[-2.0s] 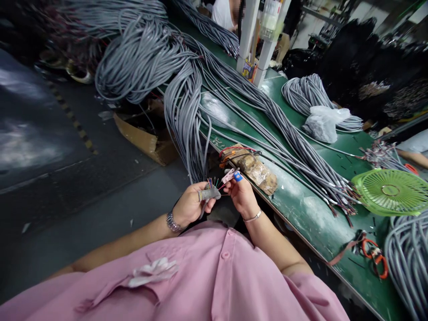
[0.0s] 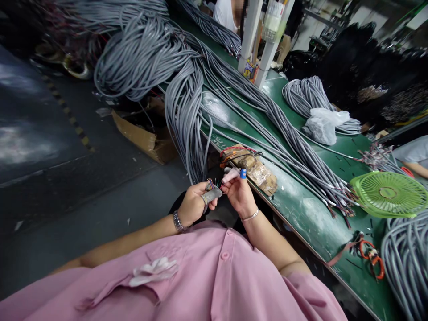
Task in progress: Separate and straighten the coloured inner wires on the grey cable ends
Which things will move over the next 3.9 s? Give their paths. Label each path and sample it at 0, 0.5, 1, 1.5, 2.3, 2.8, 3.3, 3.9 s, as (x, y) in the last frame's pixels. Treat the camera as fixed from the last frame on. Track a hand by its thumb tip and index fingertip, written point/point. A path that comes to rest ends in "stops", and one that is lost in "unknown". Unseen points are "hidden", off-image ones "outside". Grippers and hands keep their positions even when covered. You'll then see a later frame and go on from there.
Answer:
left hand: (218, 192)/(217, 197) (218, 189)/(216, 193) (217, 190)/(216, 193) (212, 189)/(211, 187) (217, 187)/(216, 187) (216, 187)/(214, 187) stops

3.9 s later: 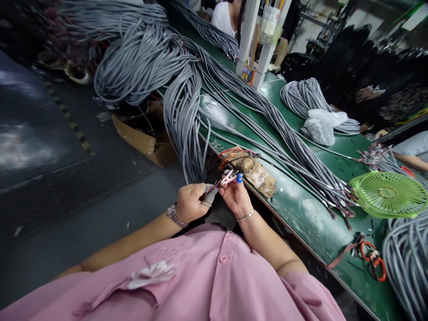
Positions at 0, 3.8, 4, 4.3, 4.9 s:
bunch of grey cables with coloured wire ends: hidden hidden (66, 258) (179, 198) (188, 218)

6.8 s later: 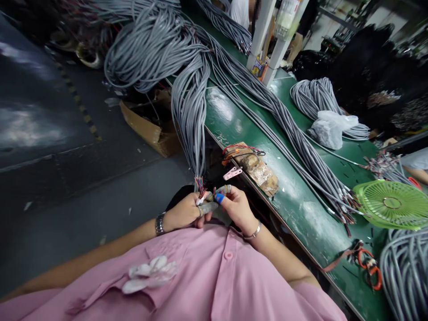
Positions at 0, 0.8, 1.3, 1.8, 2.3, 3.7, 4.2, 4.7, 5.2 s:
bunch of grey cables with coloured wire ends: (202, 200) (195, 196) (192, 194) (195, 196) (192, 198) (193, 195) (193, 191) (204, 182) (204, 182)
left hand: (217, 207)/(210, 214) (211, 202)/(209, 204) (209, 195)/(208, 199) (211, 198)/(208, 205) (210, 201)/(207, 206) (209, 196)/(207, 202) (210, 195)/(205, 201) (219, 190)/(216, 192) (219, 190)/(215, 193)
right hand: (216, 196)/(217, 195) (212, 193)/(215, 193) (216, 193)/(218, 195) (215, 192)/(215, 193) (215, 194)/(214, 195) (217, 191)/(217, 194) (244, 178)/(231, 182) (240, 169)/(228, 171) (245, 169)/(231, 173)

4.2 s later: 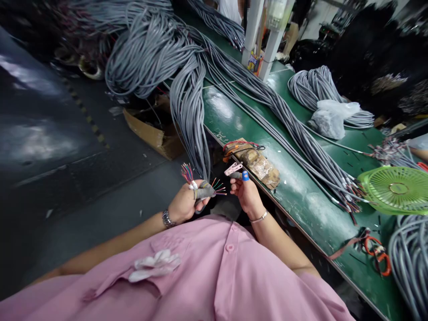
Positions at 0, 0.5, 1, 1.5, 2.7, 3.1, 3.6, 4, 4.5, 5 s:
bunch of grey cables with coloured wire ends: (196, 187) (206, 178) (206, 179) (202, 180) stops
left hand: (212, 191)/(208, 196) (221, 185)/(218, 188) (221, 185)/(217, 188) (219, 184)/(215, 189) (217, 186)/(214, 191) (219, 182)/(215, 187) (219, 184)/(216, 188) (217, 182)/(214, 185) stops
right hand: (245, 173)/(233, 177) (240, 164)/(229, 166) (245, 163)/(231, 168) (240, 166)/(231, 169) (239, 166)/(232, 170) (243, 166)/(232, 171) (245, 164)/(233, 168) (239, 168)/(232, 170) stops

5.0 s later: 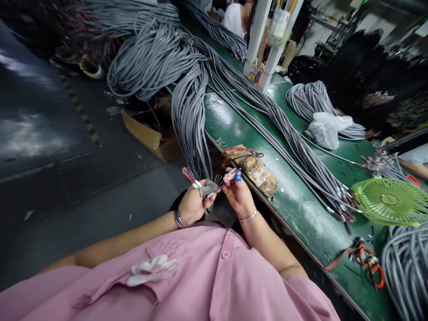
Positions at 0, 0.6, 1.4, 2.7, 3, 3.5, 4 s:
right hand: (237, 173)/(231, 177) (236, 174)/(231, 176) (239, 173)/(230, 177) (221, 191)/(223, 192) (240, 178)/(231, 183) (238, 172)/(229, 176) (243, 172)/(231, 176)

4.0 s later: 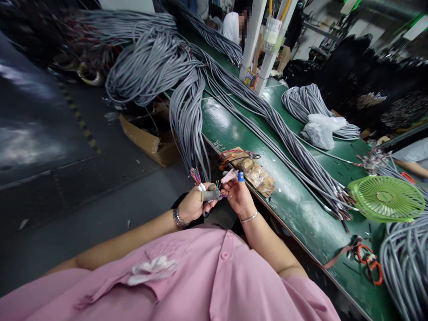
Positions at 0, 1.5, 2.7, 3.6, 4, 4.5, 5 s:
left hand: (218, 193)/(215, 197) (217, 191)/(214, 195) (211, 192)/(210, 196) (216, 191)/(214, 195) (212, 192)/(209, 196) (213, 185)/(211, 189) (215, 189)/(211, 194)

